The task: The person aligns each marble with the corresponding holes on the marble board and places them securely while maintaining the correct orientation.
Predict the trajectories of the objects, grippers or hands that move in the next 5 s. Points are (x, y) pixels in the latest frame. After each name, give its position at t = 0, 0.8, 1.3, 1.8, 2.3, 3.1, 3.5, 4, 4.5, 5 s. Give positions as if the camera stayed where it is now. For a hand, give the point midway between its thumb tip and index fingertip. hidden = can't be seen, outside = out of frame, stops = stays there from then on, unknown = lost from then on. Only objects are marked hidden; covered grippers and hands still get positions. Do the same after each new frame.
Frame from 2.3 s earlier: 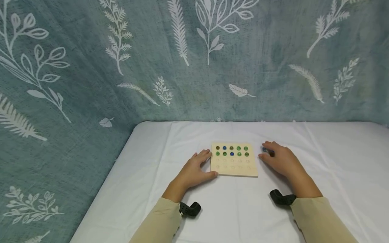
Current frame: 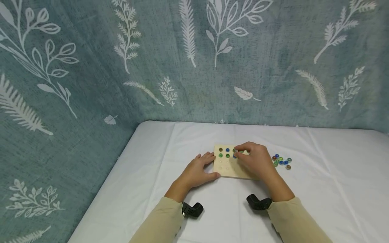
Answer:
teal-blue glass marble: (235, 151) (221, 160) stops
blue glass marble: (277, 156) (277, 156) (277, 156) (277, 156) hidden hidden hidden (258, 146) (229, 158) (228, 161)
right hand: (238, 150) (223, 159) (223, 160) (239, 149) (271, 146) (277, 152) (276, 151) (260, 145) (231, 157) (230, 159)

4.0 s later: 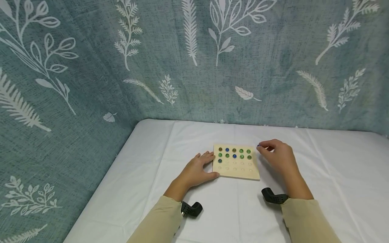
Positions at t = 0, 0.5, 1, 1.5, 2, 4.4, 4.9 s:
blue glass marble: (258, 146) (229, 158) (228, 161) stops
red glass marble: (273, 159) (273, 159) (273, 159) (273, 159) (273, 159) (269, 156) (265, 153)
right hand: (260, 145) (231, 157) (229, 159) (229, 160) (238, 152) (270, 154) (266, 150)

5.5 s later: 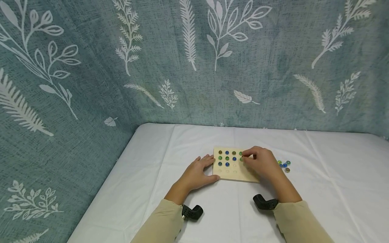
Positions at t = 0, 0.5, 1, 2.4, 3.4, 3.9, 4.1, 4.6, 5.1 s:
red glass marble: (243, 156) (235, 162) stops
green glass marble: (273, 166) (273, 166) (273, 166) (273, 166) (271, 166) (271, 165) (269, 164) (250, 166) (243, 166)
right hand: (245, 155) (237, 161) (236, 163) (274, 163) (272, 165) (272, 165) (269, 163) (252, 165) (244, 166)

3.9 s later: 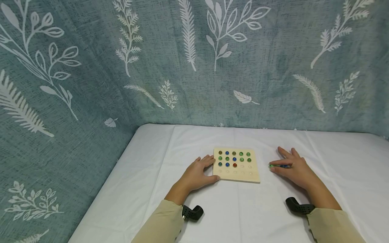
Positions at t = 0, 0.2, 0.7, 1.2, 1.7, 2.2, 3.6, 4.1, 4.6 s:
green glass marble: (271, 165) (269, 164) (250, 166) (243, 166) stops
green glass marble: hidden hidden hidden hidden hidden hidden (276, 168) (270, 166) (255, 167)
right hand: (272, 165) (269, 163) (252, 165) (245, 166) (245, 166) (254, 163) (276, 167) (271, 165) (257, 166)

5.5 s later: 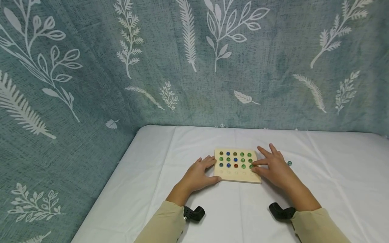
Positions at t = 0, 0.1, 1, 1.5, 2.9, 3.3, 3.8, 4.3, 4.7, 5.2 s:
yellow-green glass marble: hidden hidden (281, 163) (280, 164) (249, 166) (231, 170) (223, 171) stops

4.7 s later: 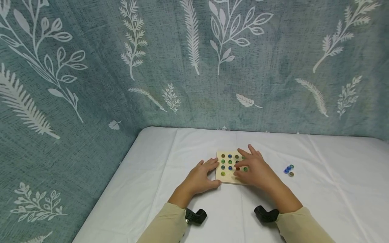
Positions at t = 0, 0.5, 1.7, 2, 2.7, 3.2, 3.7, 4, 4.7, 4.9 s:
green glass marble: (292, 167) (292, 167) (292, 167) (293, 167) (292, 164) (260, 167) (237, 174) (233, 174) stops
right hand: (237, 169) (278, 160) (290, 163) (291, 163) (291, 160) (261, 165) (239, 173) (235, 174) stops

